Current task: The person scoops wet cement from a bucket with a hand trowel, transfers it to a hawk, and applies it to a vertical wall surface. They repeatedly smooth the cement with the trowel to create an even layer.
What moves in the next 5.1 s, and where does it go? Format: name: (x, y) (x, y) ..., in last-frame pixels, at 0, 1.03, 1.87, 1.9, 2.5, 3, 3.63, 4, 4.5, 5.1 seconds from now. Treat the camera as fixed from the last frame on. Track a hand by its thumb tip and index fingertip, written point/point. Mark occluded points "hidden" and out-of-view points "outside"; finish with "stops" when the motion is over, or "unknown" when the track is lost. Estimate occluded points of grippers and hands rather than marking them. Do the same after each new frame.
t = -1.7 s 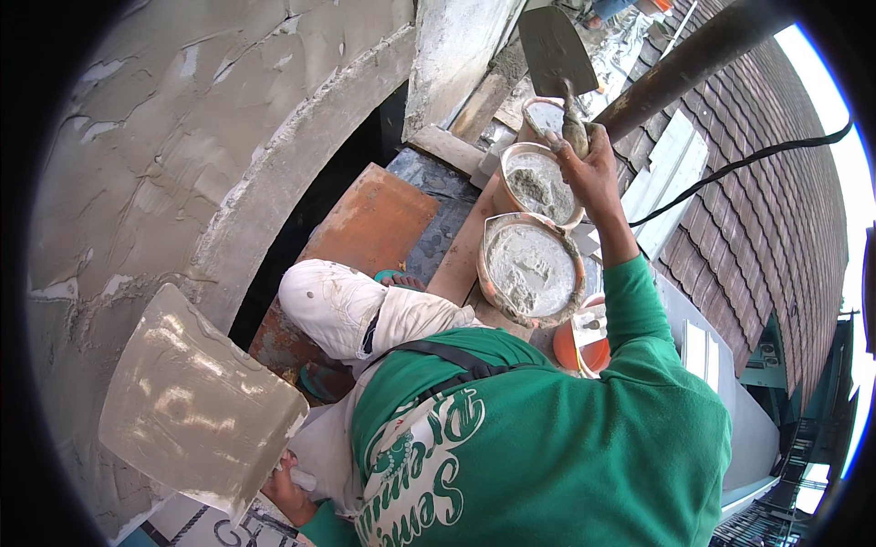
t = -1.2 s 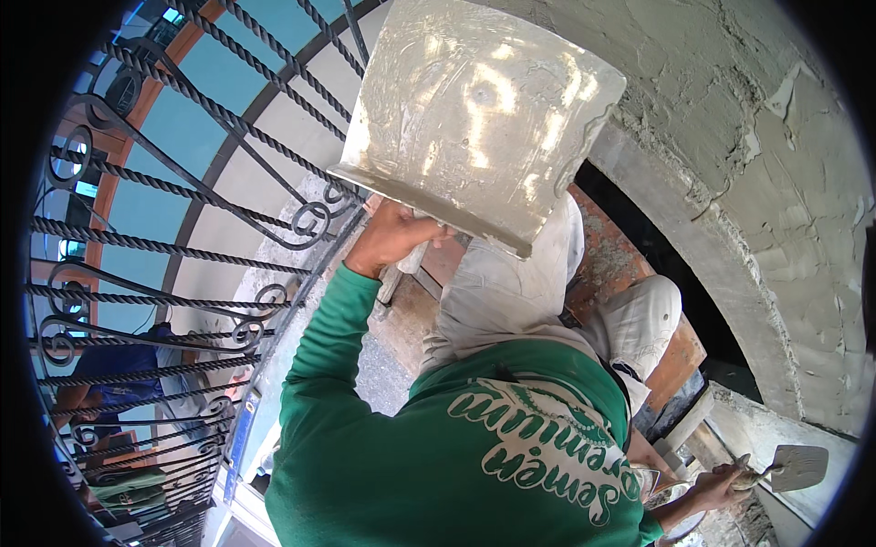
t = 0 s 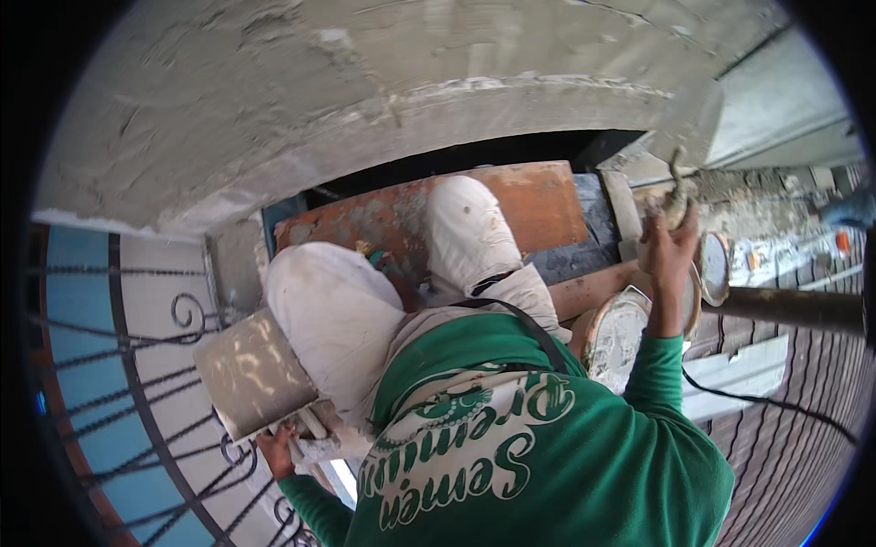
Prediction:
square metal plastering hawk: (255, 375) (252, 361) (396, 166) (410, 162) (580, 156) (613, 166) (593, 159) (612, 168) (642, 163) (697, 185)
round-tipped scooping trowel with wooden handle: (680, 153) (724, 175) (739, 282) (739, 284) (765, 277) (745, 298) (735, 306) (706, 290) (692, 293) (707, 296)
left hand: (289, 426)/(282, 414) (322, 393)/(312, 383) (422, 272)/(404, 241) (427, 268)/(409, 237) (563, 231)/(546, 193) (586, 221)/(582, 196) (569, 216)/(564, 191) (588, 223)/(584, 203) (621, 211)/(616, 198) (681, 222)/(675, 220)
right hand: (654, 216)/(665, 204) (709, 204)/(724, 211) (735, 292)/(737, 305) (736, 294)/(738, 307) (751, 284)/(755, 297) (748, 312)/(753, 317) (749, 313)/(757, 306) (716, 300)/(720, 296) (702, 287)/(703, 304) (719, 298)/(724, 306)

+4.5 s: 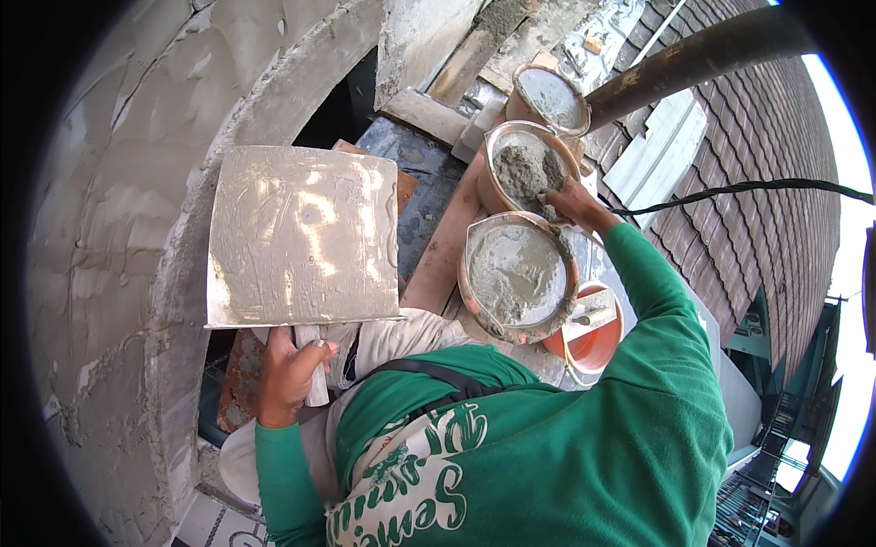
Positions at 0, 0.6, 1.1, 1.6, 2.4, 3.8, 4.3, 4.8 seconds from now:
square metal plastering hawk: (304, 238) (404, 150) (458, 162) (457, 166) (404, 211) outside (241, 535) outside
round-tipped scooping trowel with wooden handle: (545, 194) (558, 182) (540, 136) (565, 128) (546, 157) stops
flat rectangular finishing trowel: (590, 315) (590, 315) (590, 315) (590, 315) (590, 315) (554, 198) (270, 366) (268, 416)
left hand: (327, 343)/(318, 317) (419, 228)/(416, 223) (470, 240)/(466, 230) (449, 270)/(454, 244) (401, 321)/(391, 275) outside outside/(295, 541) outside
right hand: (544, 196)/(562, 211) (573, 196)/(589, 190) (577, 185)/(606, 157) (599, 191)/(646, 162) (649, 255)/(663, 257) unknown

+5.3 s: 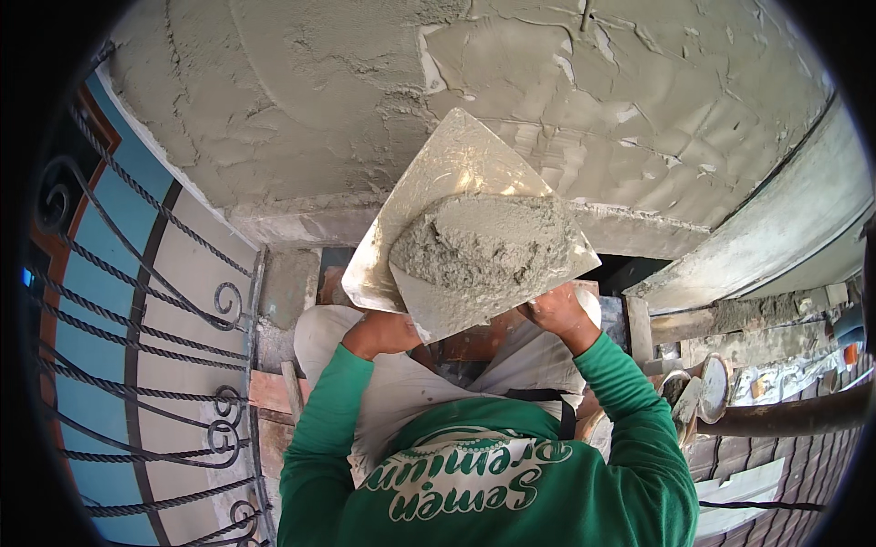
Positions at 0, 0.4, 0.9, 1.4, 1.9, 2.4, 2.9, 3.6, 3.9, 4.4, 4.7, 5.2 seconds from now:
square metal plastering hawk: (458, 212) (440, 298) (434, 255) (424, 238) (420, 226) (417, 234) (398, 256) (427, 266) (444, 256) (480, 265) (476, 270) (531, 266)
flat rectangular finishing trowel: (495, 273) (517, 258) (500, 205) (488, 174) (463, 115) (431, 7) (441, 139) (459, 136) (529, 131) (652, 134) (548, 228) (734, 390)
left hand: (433, 330)/(440, 303) (443, 340)/(451, 323) (431, 320)/(431, 309) (421, 302)/(421, 286) (416, 298)/(414, 279) (414, 309)/(413, 296) (398, 321)/(400, 308) (419, 326)/(422, 313) (432, 315)/(436, 303) (453, 323)/(460, 310) (460, 328)/(464, 316) (506, 328)/(507, 304)
right hand: (517, 302)/(508, 272) (526, 279)/(520, 256) (505, 219)/(502, 197) (478, 171)/(479, 165) (454, 101)/(450, 94) (431, 9)/outside (444, 177)/(430, 142) (462, 155)/(463, 139) (527, 162)/(537, 138) (634, 148)/(642, 135) (572, 252)/(574, 231) (738, 389)/(750, 389)

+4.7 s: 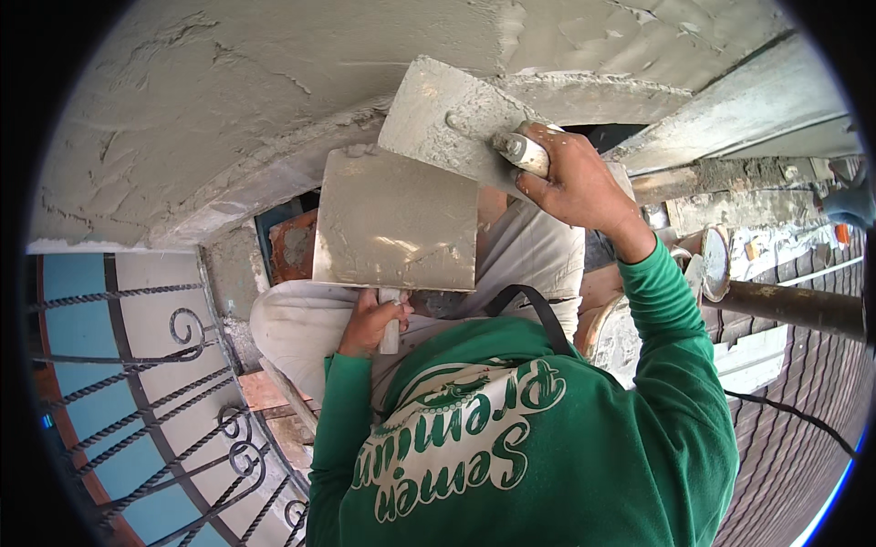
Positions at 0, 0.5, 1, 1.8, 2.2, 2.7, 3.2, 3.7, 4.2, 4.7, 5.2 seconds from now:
square metal plastering hawk: (397, 222) (471, 188) (582, 166) (648, 175) (673, 178) (666, 176) (663, 171) (697, 172) (664, 114) (518, 122) (410, 150)
round-tipped scooping trowel with wooden handle: hidden (698, 285) (698, 285) (708, 281) (727, 279) (702, 271) (686, 284) (678, 304) (683, 304) (684, 314) (684, 314)
flat rectangular finishing trowel: (479, 134) (739, 295) (734, 261) (719, 248) stops
left hand: (401, 306)/(402, 286) (460, 287)/(453, 250) (560, 263)/(554, 227) (625, 233)/(620, 213) (651, 222)/(644, 207) (642, 220)/(640, 207) (635, 215)/(637, 204) (674, 214)/(672, 201) (637, 157)/(627, 132) (482, 249)/(472, 204) (395, 293)/(373, 236)
right hand: (525, 174)/(520, 137) (753, 293)/(766, 292) (754, 265)/(762, 268) (723, 291)/(732, 280) (749, 281)/(747, 282) (720, 275)/(721, 274) (703, 285)/(707, 286) (702, 294)/(701, 300) (705, 295)/(704, 302) (640, 219)/(659, 183) (606, 222)/(628, 176)

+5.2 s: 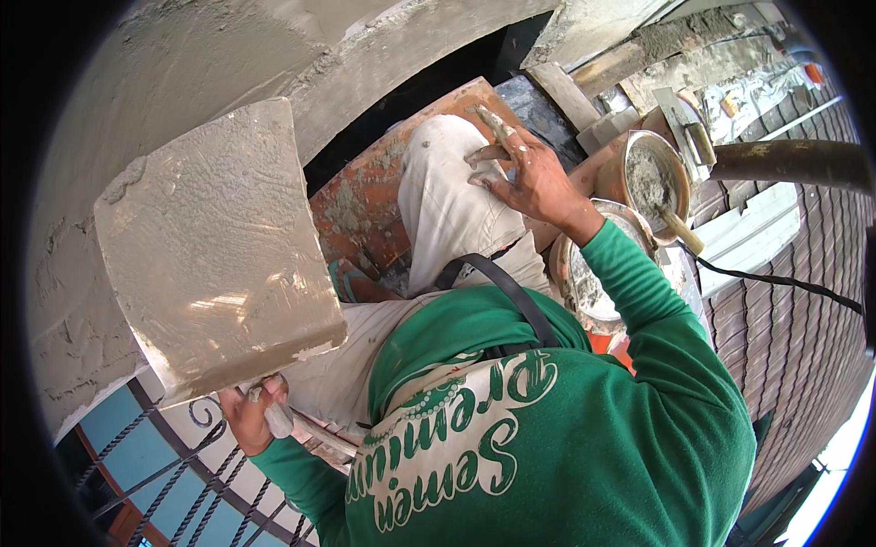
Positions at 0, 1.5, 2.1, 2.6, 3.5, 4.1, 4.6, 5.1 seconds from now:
square metal plastering hawk: (219, 249) (216, 268) (202, 296) (205, 291) (224, 244) (230, 250) (234, 244) (232, 242)
left hand: (264, 385)/(233, 340) (265, 386)/(230, 341) (256, 399)/(230, 363) (256, 392)/(227, 357) (272, 360)/(258, 330) (280, 366)/(266, 338) (277, 358)/(268, 337) (274, 352)/(268, 330)
right hand: (487, 179)/(485, 112) (607, 133)/(631, 115) (456, 101)/(443, 45) (464, 89)/(465, 86) (507, 134)/(504, 124) (492, 156)/(480, 145) (517, 146)/(508, 140) (643, 118)/(643, 94)

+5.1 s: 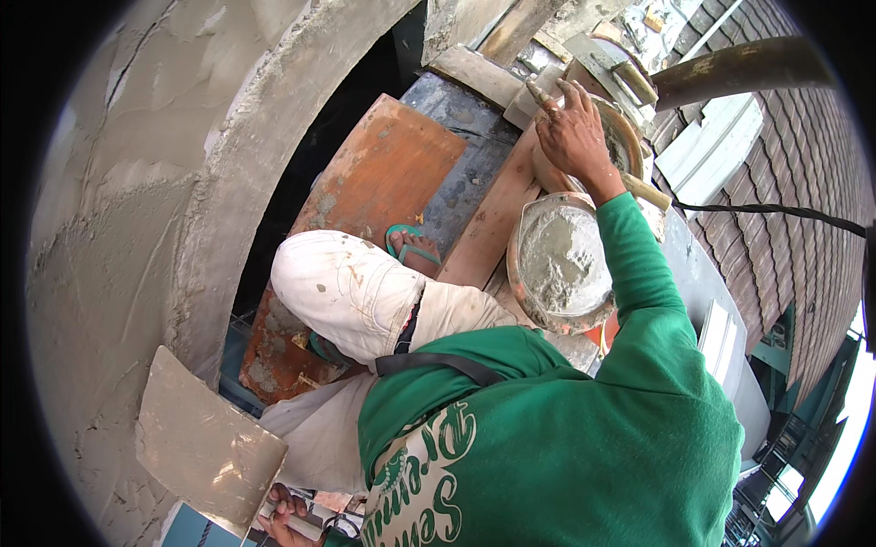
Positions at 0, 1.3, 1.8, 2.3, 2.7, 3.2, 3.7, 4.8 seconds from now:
square metal plastering hawk: (207, 440) (278, 306) (423, 177) (508, 138) (581, 130) (528, 130) (453, 147) (264, 483)
round-tipped scooping trowel with wooden handle: (635, 186) (598, 172) (599, 167) (623, 140) (607, 105) (666, 100) (621, 193) (621, 193)
flat rectangular finishing trowel: (619, 79) (619, 79) (619, 79) (619, 79) (619, 79) (619, 79) (614, 70) (439, 242)
left hand: (276, 507)/(265, 489) (337, 449)/(305, 394) (447, 312)/(437, 287) (512, 244)/(505, 241) (566, 246)/(565, 214) (511, 262)/(518, 215) (447, 327)/(444, 253) (351, 525)/(330, 498)
right hand: (543, 120)/(535, 87) (609, 191)/(625, 189) (625, 188)/(638, 207) (674, 185)/(679, 203) (682, 194)/(698, 166) (703, 201)/(723, 178) (654, 90)/(674, 75) (471, 524)/(410, 540)

